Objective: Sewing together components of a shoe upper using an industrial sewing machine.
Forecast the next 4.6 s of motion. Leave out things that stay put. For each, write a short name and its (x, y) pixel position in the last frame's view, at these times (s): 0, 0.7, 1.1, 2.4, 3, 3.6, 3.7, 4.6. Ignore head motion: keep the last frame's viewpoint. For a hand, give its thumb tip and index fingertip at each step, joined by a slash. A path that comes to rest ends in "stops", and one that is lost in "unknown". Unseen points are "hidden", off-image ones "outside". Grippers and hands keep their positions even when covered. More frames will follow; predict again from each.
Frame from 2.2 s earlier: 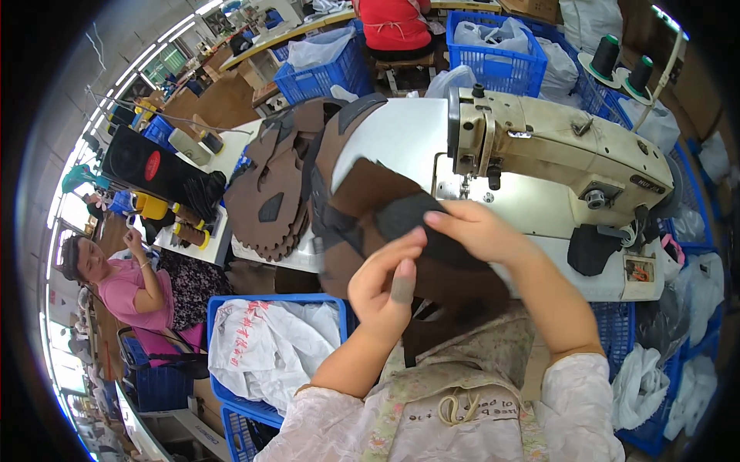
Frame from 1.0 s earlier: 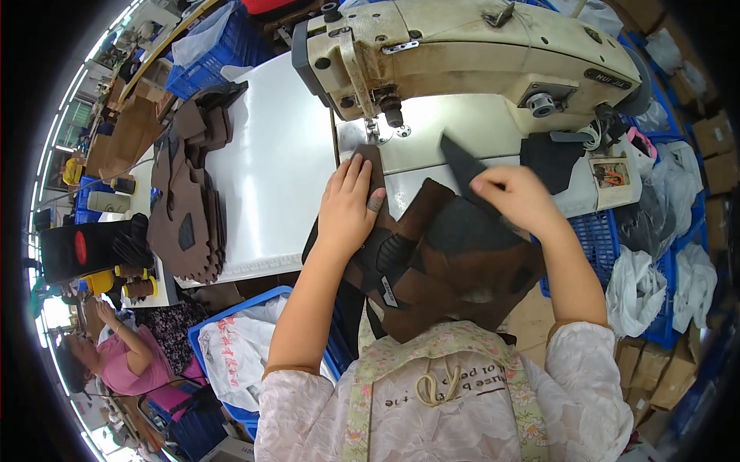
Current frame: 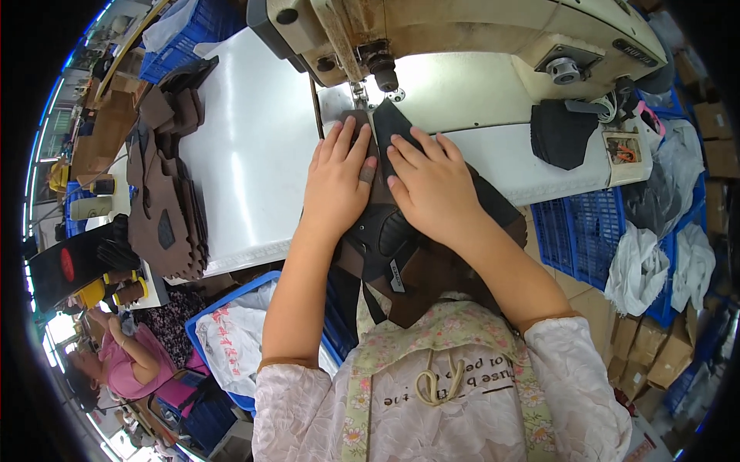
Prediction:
brown shoe upper with black panels: (416, 248) (420, 246) (420, 245) (415, 240) (411, 234) stops
black fabric piece: (391, 127) (389, 121) (385, 119) (385, 113) stops
left hand: (367, 160)/(365, 127) (368, 157)/(368, 124) (368, 157)/(368, 125) (366, 152)/(370, 117) (362, 145)/(367, 112) stops
right hand: (394, 181)/(398, 152) (403, 168)/(396, 143) (402, 168)/(394, 140) (396, 164)/(389, 137) unknown

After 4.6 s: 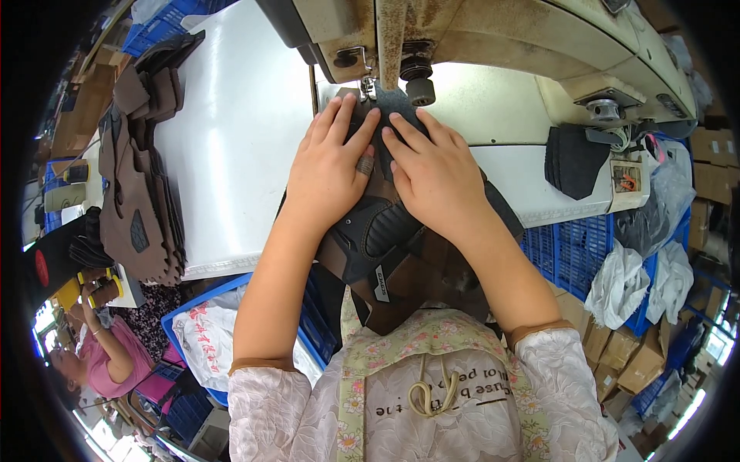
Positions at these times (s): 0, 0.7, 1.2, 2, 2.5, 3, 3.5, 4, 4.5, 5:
brown shoe upper with black panels: (410, 248) (410, 242) (400, 241) (406, 241) (404, 239) (404, 236) (402, 225) (400, 209) (398, 193) (397, 182)
black fabric piece: (395, 107) (393, 109) (404, 135) (397, 119) (395, 114) (396, 117) (393, 111) (394, 102) (394, 91) (391, 85)
left hand: (363, 148)/(378, 111) (362, 141)/(363, 105) (368, 170)/(362, 128) (361, 158)/(349, 119) (361, 153)/(350, 114) (362, 147)/(351, 110) (360, 135)/(350, 100) (345, 117)/(350, 84) (347, 100)/(346, 79) (346, 91)/(341, 75)
right hand: (399, 164)/(393, 131) (393, 171)/(395, 153) (395, 203)/(400, 165) (391, 188)/(396, 156) (389, 183)/(395, 151) (396, 186)/(398, 157) (395, 173)/(395, 145) (391, 154)/(393, 129) (391, 135)/(393, 113) (388, 125)/(391, 101)

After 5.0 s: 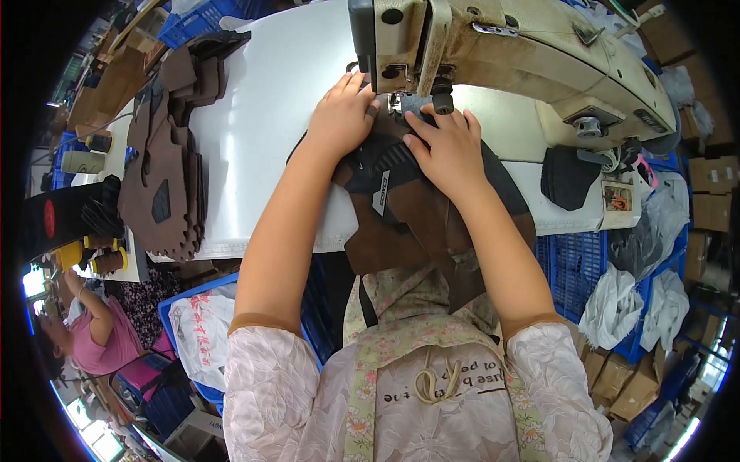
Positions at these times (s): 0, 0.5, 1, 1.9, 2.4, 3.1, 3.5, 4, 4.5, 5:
brown shoe upper with black panels: (410, 191) (411, 179) (413, 176) (373, 190) (365, 206) (337, 180) (330, 171) (328, 172) (330, 172) (334, 166)
black fabric piece: (414, 105) (413, 104) (416, 101) (430, 96) (438, 89) (431, 84) (434, 87) (433, 91) (439, 92) (420, 104)
left hand: (374, 107)/(371, 93) (370, 100)/(369, 80) (366, 99)/(369, 83) (306, 117)/(302, 91) (384, 135)/(367, 109) (417, 168)/(406, 121) (402, 175)/(404, 142) (406, 175)/(404, 145) (408, 173)/(408, 143) (416, 165)/(412, 141)
right hand: (408, 139)/(413, 119) (407, 127)/(415, 109) (407, 122)/(413, 105) (403, 144)/(408, 121) (410, 121)/(404, 118) (402, 117)/(410, 115) (408, 122)/(419, 116) (409, 135)/(403, 120) (417, 134)/(404, 116) (417, 128)/(410, 113)

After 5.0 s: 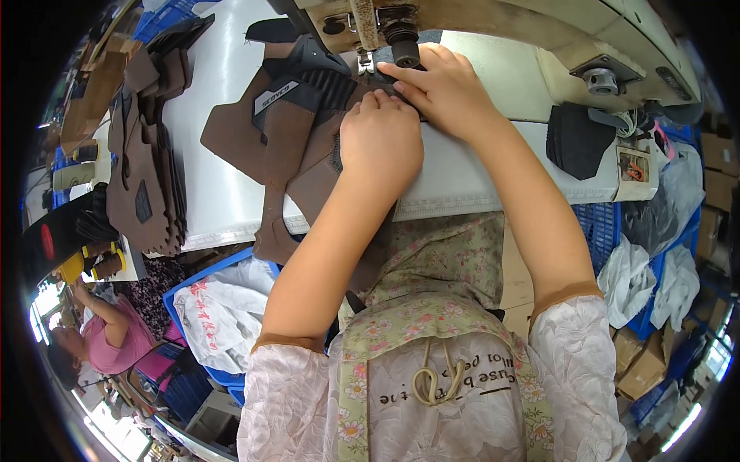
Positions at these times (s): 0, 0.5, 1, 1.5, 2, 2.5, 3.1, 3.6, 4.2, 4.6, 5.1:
brown shoe upper with black panels: (306, 139) (303, 137) (299, 131) (302, 127) (304, 129) (306, 130) (302, 130) (276, 129) (252, 95) stops
black fabric piece: (399, 60) (388, 59) (385, 63) (385, 64) (384, 67) (385, 66) (392, 65) (384, 69) (382, 92) (389, 99) (375, 102)
left hand: (398, 129)/(392, 102) (396, 117)/(389, 112) (396, 111)/(388, 102) (397, 112)/(388, 101) (399, 107)/(390, 100) (399, 105)/(391, 98) (400, 151)/(400, 99) (231, 231)/(256, 182) (323, 135)/(353, 86) (336, 122)/(351, 84) (338, 125)/(353, 93)
right hand: (398, 88)/(389, 72) (396, 81)/(390, 65) (394, 76)/(390, 60) (396, 77)/(397, 65) (397, 76)/(399, 65) (398, 77)/(402, 70) (404, 75)/(392, 58) (391, 82)/(395, 71) (375, 111)/(378, 73) (388, 116)/(379, 74) (388, 112)/(383, 99)

